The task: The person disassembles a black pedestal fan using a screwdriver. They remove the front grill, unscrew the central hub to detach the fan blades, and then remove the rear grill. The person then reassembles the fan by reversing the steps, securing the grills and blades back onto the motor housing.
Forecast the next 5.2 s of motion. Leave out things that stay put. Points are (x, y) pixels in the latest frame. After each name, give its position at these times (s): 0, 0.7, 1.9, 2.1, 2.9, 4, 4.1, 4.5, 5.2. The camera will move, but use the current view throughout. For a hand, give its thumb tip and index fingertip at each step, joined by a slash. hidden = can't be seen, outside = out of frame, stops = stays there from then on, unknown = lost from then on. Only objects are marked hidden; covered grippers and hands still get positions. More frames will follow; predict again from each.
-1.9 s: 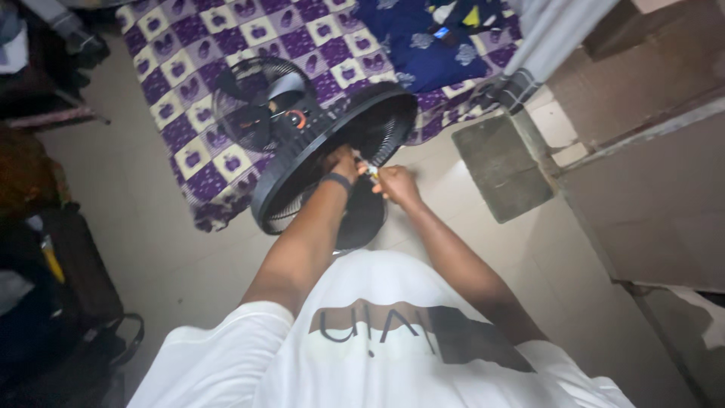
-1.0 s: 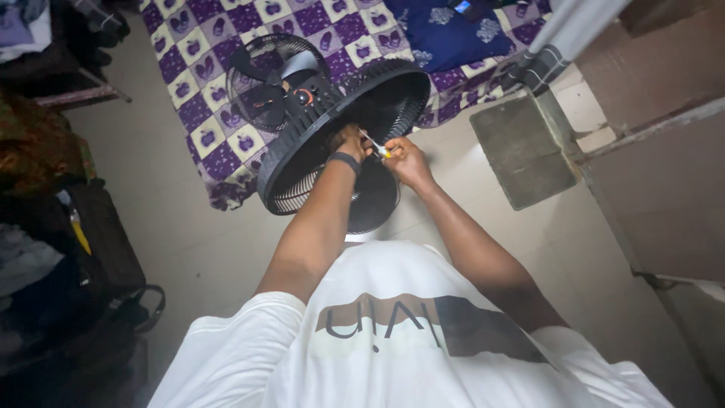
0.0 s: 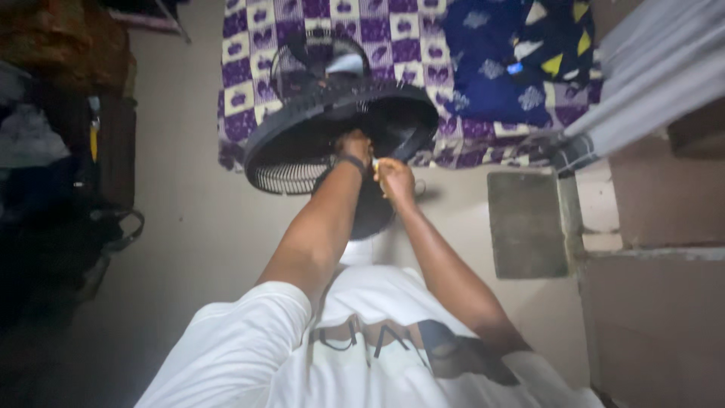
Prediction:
yellow-handled screwdriver: (375, 165) (378, 169) (381, 189) (380, 168) (378, 176) (203, 133) (193, 125) (172, 106) (199, 79)
black pedestal fan: (342, 130) (341, 134) (345, 136) (345, 134) (340, 142) (400, 218) stops
left hand: (361, 123)/(366, 132) (359, 131)/(364, 134) (364, 129)/(368, 132) (362, 129)/(371, 132) (355, 134)/(368, 140) (184, 156)/(198, 160) (178, 145)/(192, 150) (158, 122)/(170, 132) (173, 94)/(184, 93)
right hand: (380, 168)/(377, 164) (379, 171)/(378, 165) (382, 171)/(378, 176) (379, 176)/(378, 170) (383, 186)/(382, 175) (186, 154)/(186, 156) (175, 144)/(171, 144) (150, 121)/(153, 121) (182, 90)/(186, 94)

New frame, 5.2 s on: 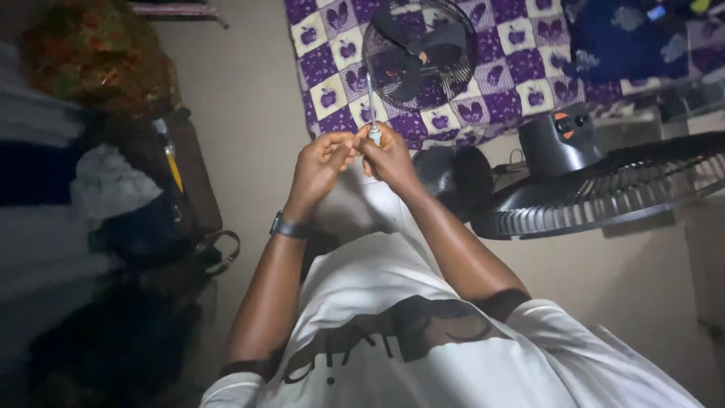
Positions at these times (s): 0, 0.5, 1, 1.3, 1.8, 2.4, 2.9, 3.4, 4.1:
yellow-handled screwdriver: (374, 127) (418, 58) (415, 86) (412, 98) (388, 110) (395, 102) (407, 97) (455, 31) (593, 148)
left hand: (349, 149)/(354, 143) (377, 88)/(393, 68) (399, 96)/(402, 74) (393, 105)/(397, 78) (382, 117)/(379, 102) (379, 114)/(376, 98) (392, 106)/(394, 84) (409, 91)/(419, 75) (509, 174)/(510, 171)
right hand: (360, 143)/(361, 145) (402, 67)/(401, 70) (406, 90)/(406, 91) (404, 100)/(402, 103) (384, 109)/(387, 111) (387, 104)/(393, 105) (396, 106)/(398, 101) (445, 52)/(443, 45) (566, 170)/(582, 149)

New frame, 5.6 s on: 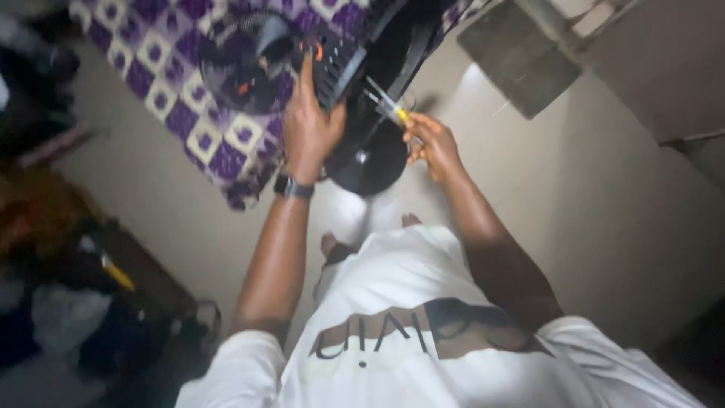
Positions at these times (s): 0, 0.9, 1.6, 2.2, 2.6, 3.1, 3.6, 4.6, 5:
yellow-handled screwdriver: (395, 110) (399, 121) (401, 118) (402, 118) (400, 119) (401, 121) (399, 119) (401, 125) (400, 126)
black pedestal fan: (372, 62) (365, 86) (366, 81) (369, 80) stops
left hand: (342, 109)/(306, 59) (352, 89)/(341, 63) (354, 89)/(341, 62) (357, 88)/(345, 60) (355, 88)/(343, 61) (355, 90)/(343, 63) (356, 94)/(344, 68) (359, 98)/(344, 69) (362, 100)/(347, 70)

